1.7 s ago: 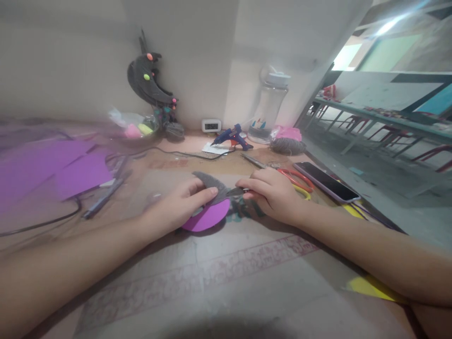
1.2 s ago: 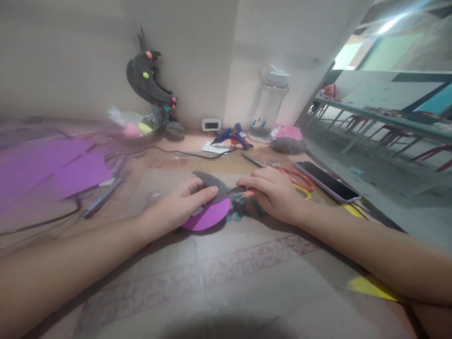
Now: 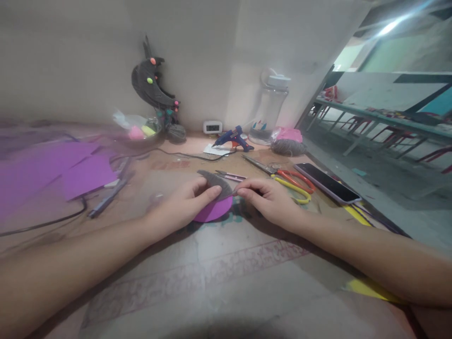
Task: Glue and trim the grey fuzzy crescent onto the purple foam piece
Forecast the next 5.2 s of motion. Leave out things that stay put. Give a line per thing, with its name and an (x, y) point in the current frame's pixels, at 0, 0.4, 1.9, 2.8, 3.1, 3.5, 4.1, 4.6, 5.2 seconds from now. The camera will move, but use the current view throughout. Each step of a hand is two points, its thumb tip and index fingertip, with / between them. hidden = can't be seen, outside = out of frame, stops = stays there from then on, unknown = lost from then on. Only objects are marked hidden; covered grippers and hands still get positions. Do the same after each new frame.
purple crescent half covered in grey fuzzy yarn: (220, 199) (221, 199) (223, 201) (228, 197) (228, 196) (228, 196) (226, 209) stops
small metal thread snips: (232, 176) (232, 176) (232, 176) (232, 176) (232, 176) (232, 176) (232, 176) (229, 177) (254, 148)
left hand: (221, 189)/(221, 195) (222, 190)/(222, 194) (226, 192)/(226, 197) (224, 196)/(221, 206) (220, 194)/(220, 205) (224, 194)/(220, 202) (222, 191)/(214, 208) stops
right hand: (237, 191)/(236, 200) (238, 187)/(236, 195) (234, 196)/(235, 201) (234, 191)/(239, 197) (234, 190)/(238, 197) (235, 191)/(238, 196) (231, 199)/(238, 207) (236, 186)/(229, 181) (261, 160)/(249, 151)

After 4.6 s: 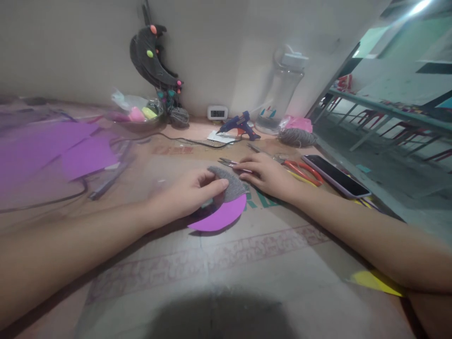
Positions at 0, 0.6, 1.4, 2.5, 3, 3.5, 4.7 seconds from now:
purple crescent half covered in grey fuzzy yarn: (232, 200) (232, 198) (233, 193) (239, 195) (240, 190) (236, 191) (238, 194)
small metal thread snips: (234, 166) (264, 134) (254, 176) (261, 167) (261, 167) (251, 179) (250, 185)
left hand: (229, 183)/(219, 202) (226, 182)/(219, 198) (231, 185)/(225, 194) (235, 197)/(233, 198) (233, 192)/(241, 172) (230, 192)/(237, 175) (231, 196)/(243, 176)
right hand: (241, 175)/(233, 170) (271, 147)/(258, 138) (239, 185)/(248, 194) (243, 180)/(253, 188) (261, 168)/(248, 181) (259, 182)/(249, 178) (254, 189)/(247, 180)

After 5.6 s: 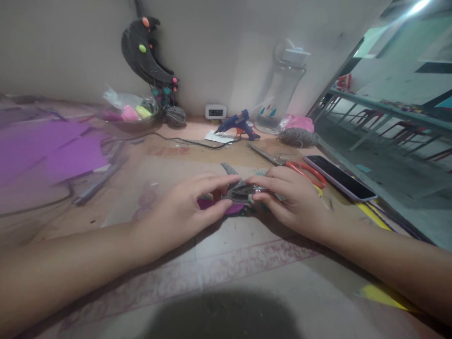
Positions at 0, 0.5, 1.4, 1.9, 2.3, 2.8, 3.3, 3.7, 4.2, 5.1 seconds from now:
small metal thread snips: (249, 189) (249, 190) (250, 190) (252, 186) (252, 187) (253, 185) (253, 187) (264, 180) (264, 191) (262, 193)
right hand: (254, 195)/(247, 184) (254, 194)/(248, 184) (254, 196)/(248, 184) (255, 195)/(248, 181) (255, 193)/(248, 182) (256, 191)/(249, 181) (257, 190)/(249, 182) (258, 187)/(254, 180) (248, 196)/(253, 205) (250, 199)/(246, 198)

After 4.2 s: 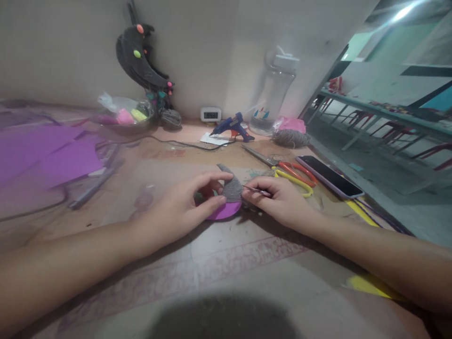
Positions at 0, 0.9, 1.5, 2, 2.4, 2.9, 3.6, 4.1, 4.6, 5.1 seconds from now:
small metal thread snips: (257, 190) (255, 193) (243, 189) (242, 192) (243, 193) (243, 192) (243, 195) (243, 193) (241, 196) (249, 185)
left hand: (223, 199)/(230, 179) (225, 200)/(229, 184) (225, 198)/(232, 181) (227, 203)/(234, 184) (226, 202)/(233, 184) (226, 202)/(234, 184) (227, 204)/(235, 187) (224, 202)/(233, 185) (227, 206)/(236, 188) (221, 196)/(229, 178)
right hand: (242, 196)/(247, 204) (244, 199)/(240, 198) (250, 196)/(240, 183) (247, 199)/(242, 189) (246, 199)/(243, 190) (248, 198)/(241, 188) (245, 201)/(243, 191) (246, 201)/(243, 189) (244, 203)/(243, 193) (252, 192)/(249, 186)

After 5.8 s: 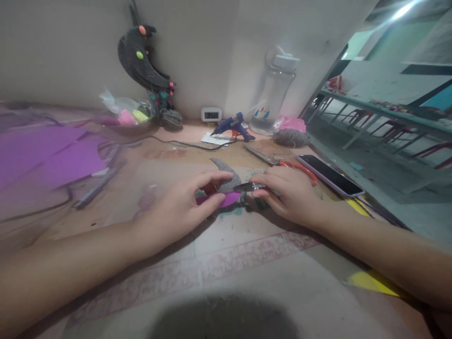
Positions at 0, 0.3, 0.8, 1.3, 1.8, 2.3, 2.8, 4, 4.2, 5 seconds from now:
purple crescent half covered in grey fuzzy yarn: (230, 192) (230, 192) (229, 191) (229, 190) (231, 195) (232, 198) (232, 197) (235, 196) (235, 196) (239, 194)
small metal thread snips: (251, 186) (251, 187) (253, 181) (251, 185) (253, 179) (255, 188) (257, 187) (262, 181) (262, 181) (269, 177)
left hand: (223, 194)/(230, 177) (225, 195)/(231, 178) (224, 195)/(230, 177) (223, 194)/(230, 176) (223, 197)/(232, 176) (228, 195)/(226, 170) (230, 194)/(223, 204) (229, 201)/(229, 192) (232, 204)/(238, 192) (234, 203)/(230, 179)
right hand: (253, 192)/(251, 184) (253, 193)/(250, 186) (255, 188)/(251, 182) (254, 191)/(250, 184) (248, 185)/(247, 182) (239, 194)/(243, 197) (241, 191)/(245, 197) (243, 189)/(250, 192) (241, 189)/(247, 193) (248, 186)/(251, 187)

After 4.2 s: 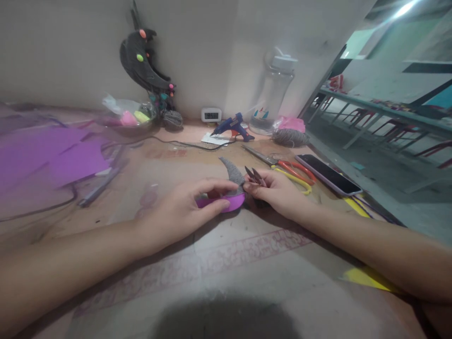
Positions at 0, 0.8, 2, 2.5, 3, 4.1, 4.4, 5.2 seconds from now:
purple crescent half covered in grey fuzzy yarn: (234, 194) (237, 192) (226, 186) (224, 184) (227, 193) (229, 194) (228, 195) (229, 199)
small metal thread snips: (259, 180) (267, 176) (264, 221) (245, 190) stops
left hand: (230, 201)/(236, 190) (232, 200)/(229, 177) (225, 190)/(222, 197) (222, 186)/(220, 195) (224, 198)/(224, 201) (225, 201)/(224, 204) (225, 200)/(226, 204) (229, 201)/(225, 210)
right hand: (239, 187)/(245, 191) (246, 184)/(249, 185) (271, 240)/(253, 206) (250, 196)/(245, 188) (249, 208)/(241, 191) (251, 199)/(245, 191) stops

